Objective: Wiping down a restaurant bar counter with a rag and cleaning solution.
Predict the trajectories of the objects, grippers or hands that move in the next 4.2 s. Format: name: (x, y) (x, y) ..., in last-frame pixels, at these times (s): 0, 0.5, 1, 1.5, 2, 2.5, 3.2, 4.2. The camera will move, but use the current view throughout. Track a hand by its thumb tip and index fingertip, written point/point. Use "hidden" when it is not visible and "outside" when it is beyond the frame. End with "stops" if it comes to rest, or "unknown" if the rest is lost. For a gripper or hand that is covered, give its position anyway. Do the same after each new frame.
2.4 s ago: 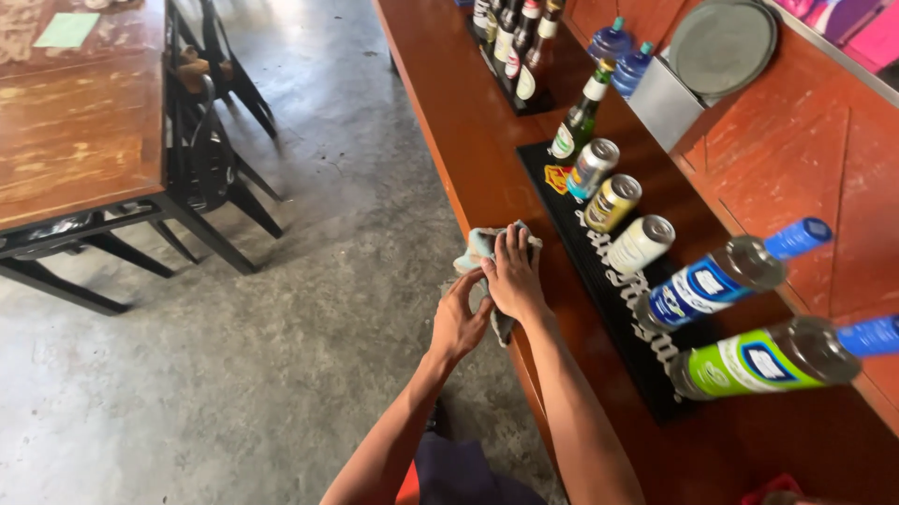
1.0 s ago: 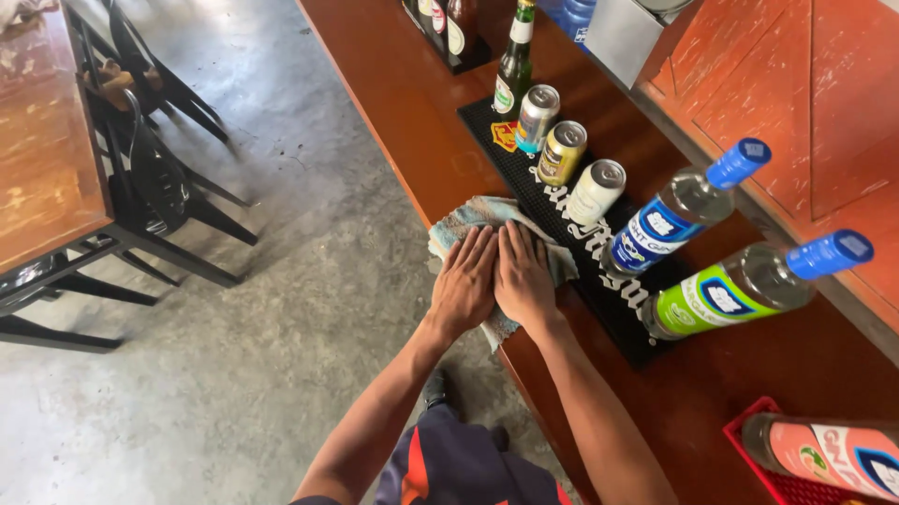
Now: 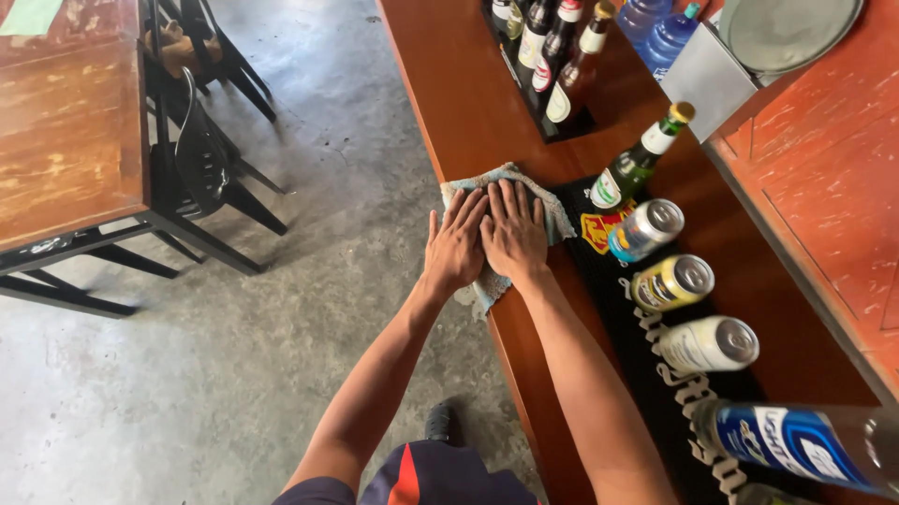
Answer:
blue-gray striped rag: (503, 229) (488, 177) (482, 150) (482, 133) (473, 108) (464, 86) (456, 57) (448, 21)
left hand: (482, 234)/(484, 195) (470, 180)/(472, 145) (467, 151)/(467, 117) (469, 129)/(469, 98) (462, 100)/(461, 72) (454, 74)/(453, 53) (445, 49)/(444, 27) (438, 14)/outside
right hand: (487, 218)/(496, 184) (476, 168)/(484, 139) (472, 138)/(479, 111) (474, 118)/(480, 91) (468, 97)/(473, 71) (460, 74)/(463, 49) (450, 46)/(452, 23) (441, 10)/outside

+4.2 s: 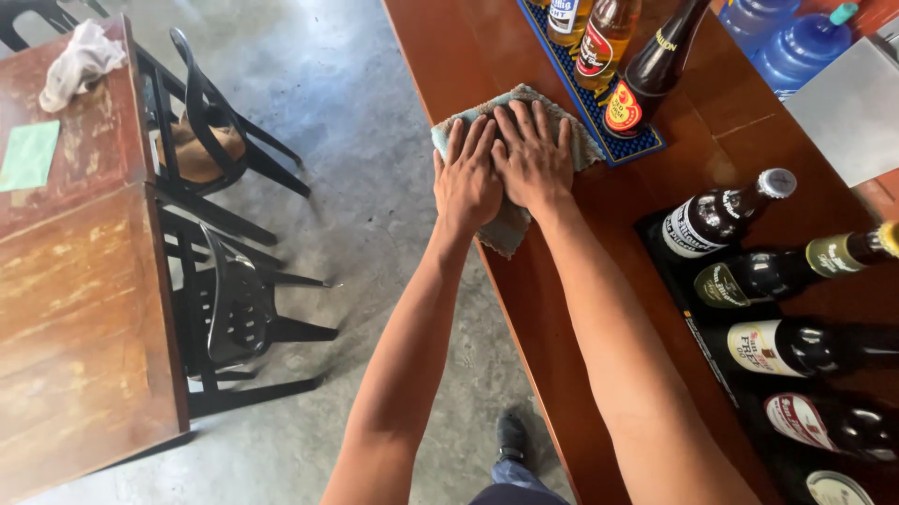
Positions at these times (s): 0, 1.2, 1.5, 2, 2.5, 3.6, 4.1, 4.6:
blue-gray striped rag: (511, 159) (540, 221) (569, 268) (692, 387) outside outside outside outside
left hand: (495, 158)/(492, 118) (531, 226)/(524, 190) (560, 285)/(556, 245) (691, 420)/(710, 380) outside outside outside outside
right hand: (498, 143)/(502, 107) (529, 222)/(535, 186) (564, 274)/(572, 234) (683, 399)/(706, 364) outside outside outside outside

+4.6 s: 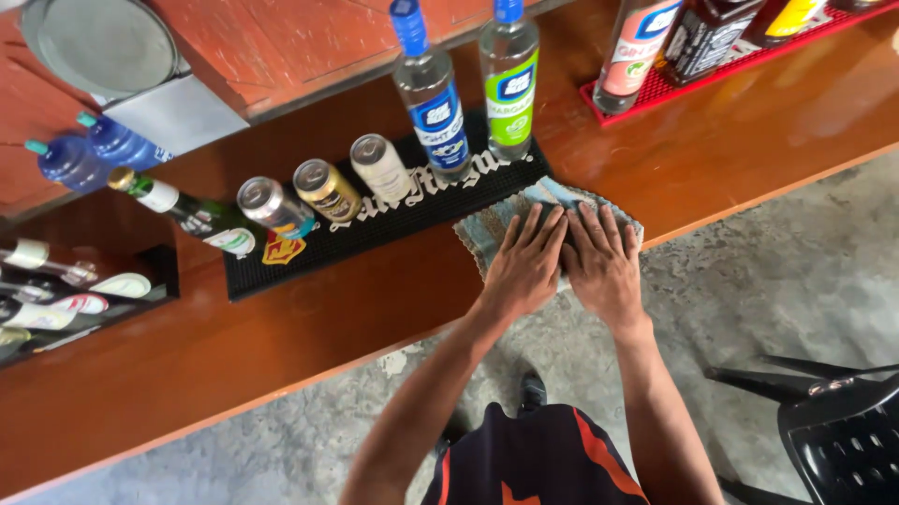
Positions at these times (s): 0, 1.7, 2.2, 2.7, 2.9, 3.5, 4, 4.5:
blue-gray striped rag: (548, 236) (595, 216) (521, 286) (413, 335) (380, 341) (327, 374) stops
plastic bottle of cloudy liquid with light-blue label: hidden outside (831, 108) (777, 162) (759, 181) (701, 227) (646, 279) (541, 290)
left hand: (555, 258)/(562, 215) (630, 264)/(631, 194) (538, 338)/(544, 271) (447, 387)/(421, 316) (419, 389)/(387, 324) (371, 371)/(313, 342) (359, 364)/(301, 338) (359, 381)/(304, 347)
right hand: (566, 248)/(573, 213) (867, 47)/outside unknown

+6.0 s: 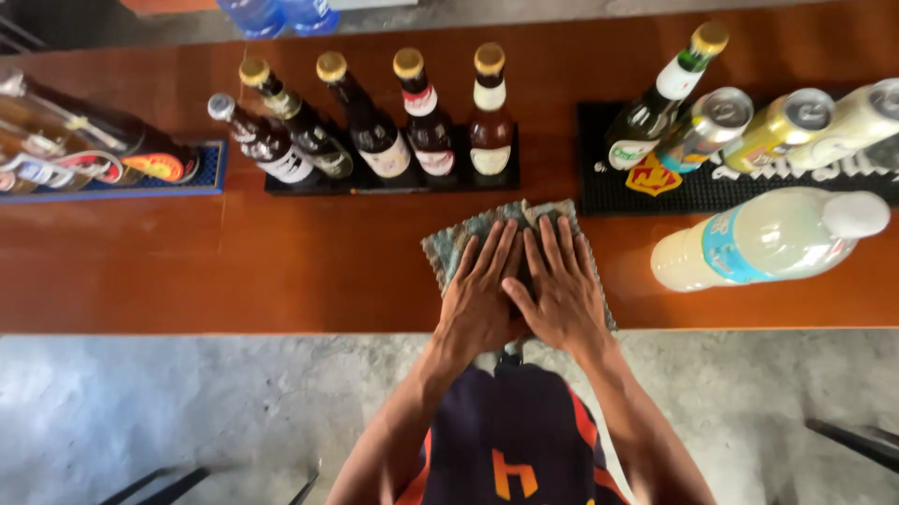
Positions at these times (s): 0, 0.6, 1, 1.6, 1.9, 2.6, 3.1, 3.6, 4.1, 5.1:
blue-gray striped rag: (517, 267) (428, 274) (309, 298) (244, 299) (308, 286) (527, 271) (535, 274) (384, 290) (248, 303) (430, 292)
left hand: (541, 309)/(521, 231) (440, 319)/(422, 241) (321, 335)/(298, 265) (273, 332)/(240, 267) (339, 317)/(307, 251) (545, 308)/(550, 242) (543, 326)/(551, 254) (393, 345)/(382, 266) (240, 325)/(219, 275) (440, 304)/(441, 252)
right hand: (507, 279)/(531, 228) (408, 288)/(440, 237) (289, 309)/(325, 257) (230, 316)/(253, 262) (299, 301)/(317, 251) (532, 280)/(556, 243) (522, 282)/(563, 244) (367, 308)/(412, 257) (249, 317)/(262, 266) (445, 304)/(453, 266)

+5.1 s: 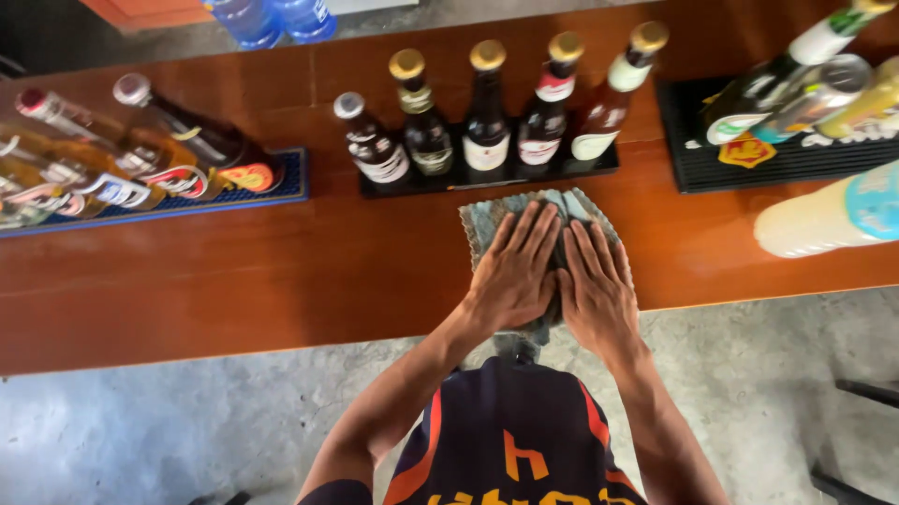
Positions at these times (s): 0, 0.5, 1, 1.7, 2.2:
blue-gray striped rag: (545, 260) (597, 249) (546, 264) (377, 307) (246, 329)
left hand: (556, 271)/(554, 216) (600, 273)/(607, 223) (539, 295)/(545, 243) (369, 331)/(358, 282) (239, 350)/(214, 307)
right hand: (563, 270)/(570, 230) (606, 271)/(623, 230) (544, 288)/(566, 244) (382, 320)/(393, 269) (251, 339)/(248, 289)

